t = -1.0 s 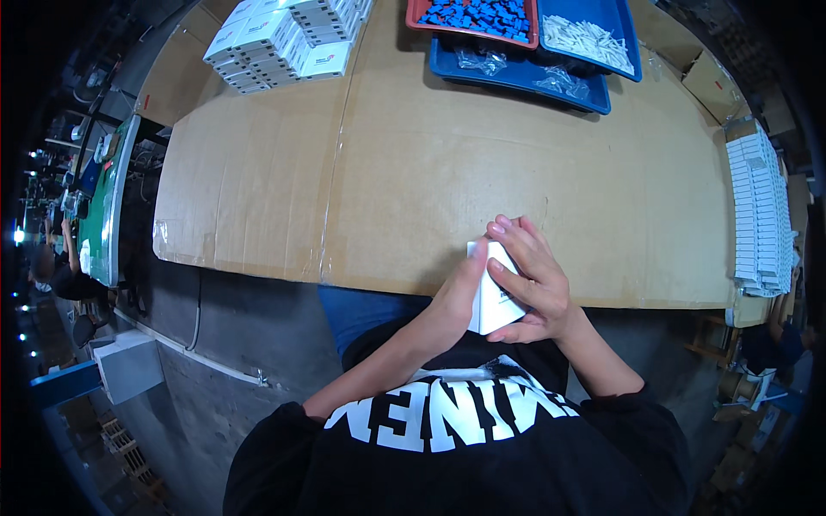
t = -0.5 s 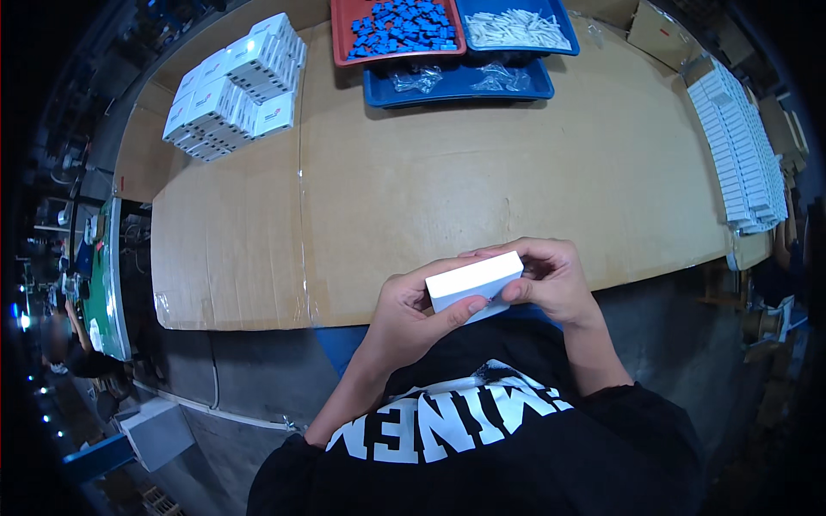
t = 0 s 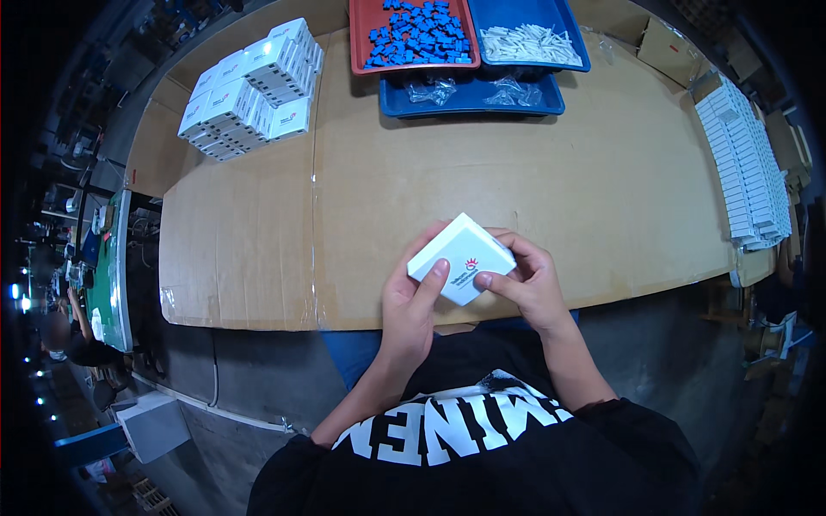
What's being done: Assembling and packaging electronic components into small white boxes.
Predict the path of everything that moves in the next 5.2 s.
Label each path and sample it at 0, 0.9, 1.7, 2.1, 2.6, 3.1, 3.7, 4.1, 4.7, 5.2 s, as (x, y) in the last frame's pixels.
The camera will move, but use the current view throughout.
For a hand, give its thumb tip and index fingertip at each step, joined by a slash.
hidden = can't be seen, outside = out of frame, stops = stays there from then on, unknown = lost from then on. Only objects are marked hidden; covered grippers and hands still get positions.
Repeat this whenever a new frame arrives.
small white plastic box with logo: (462, 261) (481, 288) (477, 289) (478, 286) (476, 287) (476, 281) (463, 287) (463, 286) (468, 278) (483, 278)
left hand: (440, 258)/(434, 228) (474, 308)/(474, 274) (472, 308)/(472, 274) (471, 305)/(472, 273) (468, 304)/(468, 274) (474, 296)/(468, 261) (468, 307)/(460, 275) (467, 304)/(457, 274) (465, 297)/(455, 267) (469, 303)/(463, 270)
right hand: (478, 278)/(480, 240) (485, 311)/(484, 274) (483, 308)/(480, 274) (483, 310)/(479, 271) (481, 307)/(477, 272) (489, 296)/(487, 248) (480, 306)/(477, 265) (476, 305)/(476, 271) (484, 296)/(482, 248) (496, 289)/(487, 258)

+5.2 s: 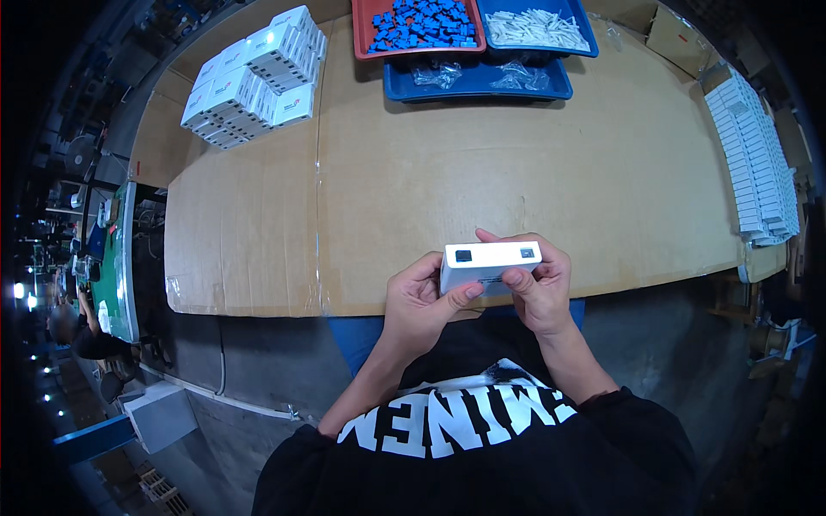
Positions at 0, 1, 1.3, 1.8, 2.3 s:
small white plastic box with logo: (489, 264) (474, 253) (469, 259) (476, 254) (487, 247)
left hand: (475, 289)/(470, 256) (460, 265)/(450, 238) (460, 274)/(453, 247) (467, 274)/(460, 246) (455, 250)/(470, 237)
right hand: (502, 275)/(494, 244) (480, 259)/(480, 228) (479, 276)/(480, 241) (493, 266)/(496, 234) (512, 219)/(492, 210)

